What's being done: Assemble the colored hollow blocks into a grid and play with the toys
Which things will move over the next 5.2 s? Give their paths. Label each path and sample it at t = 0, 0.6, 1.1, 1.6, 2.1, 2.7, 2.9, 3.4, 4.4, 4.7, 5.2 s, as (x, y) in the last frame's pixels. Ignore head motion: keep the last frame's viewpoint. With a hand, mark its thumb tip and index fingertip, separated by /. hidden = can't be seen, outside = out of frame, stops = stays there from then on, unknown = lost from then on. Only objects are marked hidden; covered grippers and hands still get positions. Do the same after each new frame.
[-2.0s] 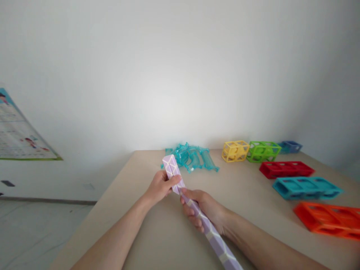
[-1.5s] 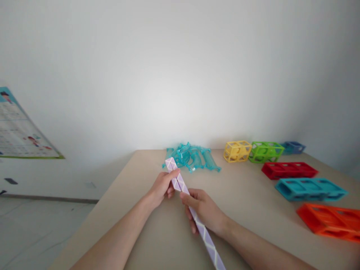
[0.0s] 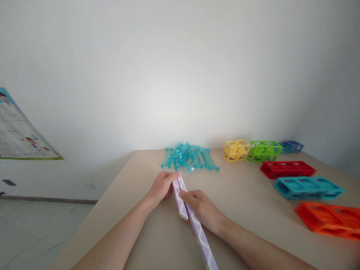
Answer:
purple and white snake puzzle: (196, 225) (209, 224) (201, 227) (213, 225) (230, 219) (220, 222) (215, 223) (202, 219) stops
left hand: (180, 173)/(174, 186) (186, 182)/(179, 193) (183, 177)/(175, 193) (184, 179)/(177, 193) (188, 187)/(184, 185) (181, 183)/(183, 179) (179, 179)/(183, 173) (178, 174)/(172, 165) (181, 180)/(185, 179) (183, 187)/(188, 184) (183, 185)/(189, 184)
right hand: (180, 189)/(185, 211) (186, 185)/(190, 207) (183, 187)/(189, 209) (186, 185)/(189, 201) (192, 178)/(198, 198) (191, 180)/(195, 203) (191, 179)/(192, 204) (192, 179)/(185, 196) (185, 184)/(184, 210) (185, 185)/(181, 203) (187, 184)/(180, 206)

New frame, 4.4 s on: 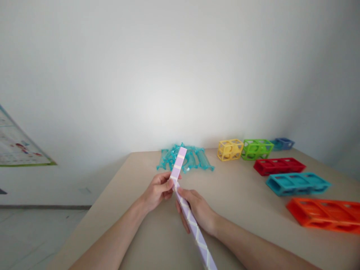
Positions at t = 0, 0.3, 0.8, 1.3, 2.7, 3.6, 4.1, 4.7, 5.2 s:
purple and white snake puzzle: (191, 219) (190, 222) (192, 220) (193, 221) (166, 151) (177, 143) stops
orange hollow block bar: (326, 214) (326, 214) (326, 214) (326, 214) (326, 214) (326, 214) (326, 214) (326, 214) (338, 209)
left hand: (175, 181)/(179, 180) (176, 189)/(182, 185) (176, 187)/(182, 185) (173, 189)/(181, 184) (129, 159)/(129, 159) (156, 144)/(156, 144) (144, 156)/(143, 158) (156, 163)/(157, 164) (157, 163)/(159, 165)
right hand: (179, 186)/(178, 212) (178, 187)/(175, 205) (181, 185)/(174, 207) (179, 191)/(176, 213) (217, 154)/(196, 154) (201, 161)/(183, 166) (201, 162)/(185, 167) (265, 194)/(267, 170) (277, 192)/(294, 165)

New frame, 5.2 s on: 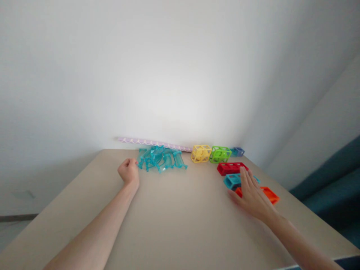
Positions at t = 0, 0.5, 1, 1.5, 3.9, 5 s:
red hollow block bar: (232, 168) (232, 168) (232, 167) (211, 175) (217, 191) (226, 201)
light blue hollow block bar: (239, 181) (240, 180) (241, 176) (218, 184) (228, 207) (242, 222)
orange hollow block bar: (260, 196) (256, 190) (253, 186) (228, 197) (241, 227) (256, 247)
yellow hollow block square: (201, 154) (201, 154) (201, 154) (201, 154) (205, 177) (186, 193)
green hollow block square: (220, 154) (220, 154) (220, 154) (220, 154) (211, 158) (197, 166)
right hand: (230, 187)/(242, 167) (227, 183)/(233, 166) (228, 181)/(225, 166) (201, 196)/(200, 177) (203, 182)/(202, 166) (198, 206)/(195, 177)

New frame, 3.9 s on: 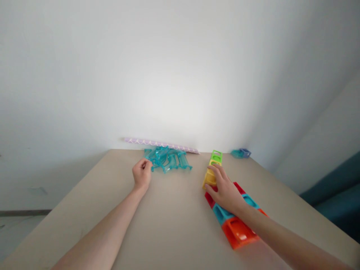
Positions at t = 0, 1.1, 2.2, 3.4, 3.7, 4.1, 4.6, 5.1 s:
red hollow block bar: (222, 192) (232, 203) (210, 188) (191, 197) (190, 197) (152, 205) (147, 201) (148, 203)
light blue hollow block bar: (233, 208) (248, 224) (222, 199) (205, 210) (205, 210) (168, 204) (163, 201) (163, 201)
orange hollow block bar: (247, 229) (263, 250) (235, 216) (222, 221) (222, 220) (184, 205) (178, 202) (178, 202)
yellow hollow block square: (210, 178) (192, 193) (204, 233) (197, 235) (198, 236) (175, 239) hidden hidden
green hollow block square: (216, 159) (202, 167) (185, 197) (171, 219) (171, 223) (135, 239) (121, 241) (124, 237)
right hand: (208, 183)/(207, 167) (203, 206)/(200, 178) (201, 185)/(200, 190) (186, 201)/(185, 201) (186, 205)/(184, 204) (147, 221)/(145, 216) (125, 265)/(104, 259) (123, 254)/(116, 239)

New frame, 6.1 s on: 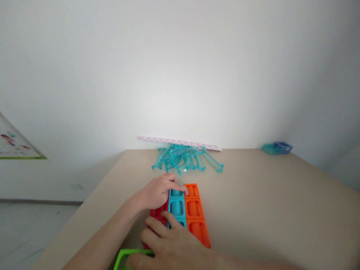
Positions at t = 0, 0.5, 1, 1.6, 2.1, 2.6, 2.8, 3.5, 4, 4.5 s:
red hollow block bar: (160, 210) (159, 211) (158, 212) (157, 213) (153, 213) (152, 213) (154, 224) (179, 210) (208, 200) (219, 197)
light blue hollow block bar: (177, 208) (177, 208) (175, 209) (174, 209) (171, 210) (171, 211) (174, 222) (199, 209) (228, 207) hidden
orange hollow block bar: (195, 209) (194, 209) (193, 210) (191, 210) (189, 210) (189, 212) (195, 226) (219, 217) (249, 222) (262, 245)
green hollow block square: (133, 260) (132, 263) (133, 264) (132, 266) (132, 269) outside outside (164, 262) (188, 250) (198, 206)
left hand: (171, 189)/(187, 194) (173, 188)/(186, 193) (171, 189)/(185, 194) (169, 190)/(184, 195) (164, 192)/(181, 196) (163, 190)/(178, 195) (158, 186)/(172, 191) (157, 186)/(166, 190) (151, 186)/(165, 189) (150, 188)/(166, 193)
right hand: outside/(131, 260) outside/(128, 264) outside/(126, 264) outside/(126, 264) (143, 258)/(140, 233) (144, 256)/(141, 235) (143, 261)/(142, 238) outside/(168, 220) (192, 252)/(196, 216) (201, 201)/(212, 194)

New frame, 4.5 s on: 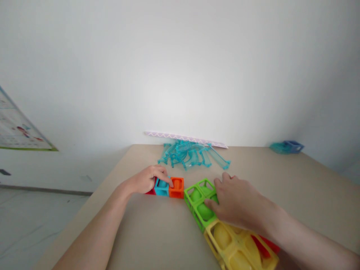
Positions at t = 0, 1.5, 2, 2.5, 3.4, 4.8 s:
red hollow block bar: (225, 193) (244, 188) (246, 187) (250, 188) hidden (256, 187)
orange hollow block bar: (270, 241) (268, 241) (266, 242) (269, 242) hidden (264, 235)
yellow hollow block square: (241, 246) (230, 240) (228, 240) (232, 238) hidden (222, 223)
green hollow block square: (204, 201) (206, 193) (205, 193) (207, 193) hidden (213, 182)
left hand: (156, 182)/(172, 187) (191, 195)/(194, 187) (189, 193)/(192, 189) (187, 193)/(187, 188) (204, 210)/(212, 204) (204, 217)/(198, 204)
right hand: (207, 196)/(218, 190) (206, 201)/(210, 188) (207, 191)/(211, 194) (213, 187)/(214, 191) unknown

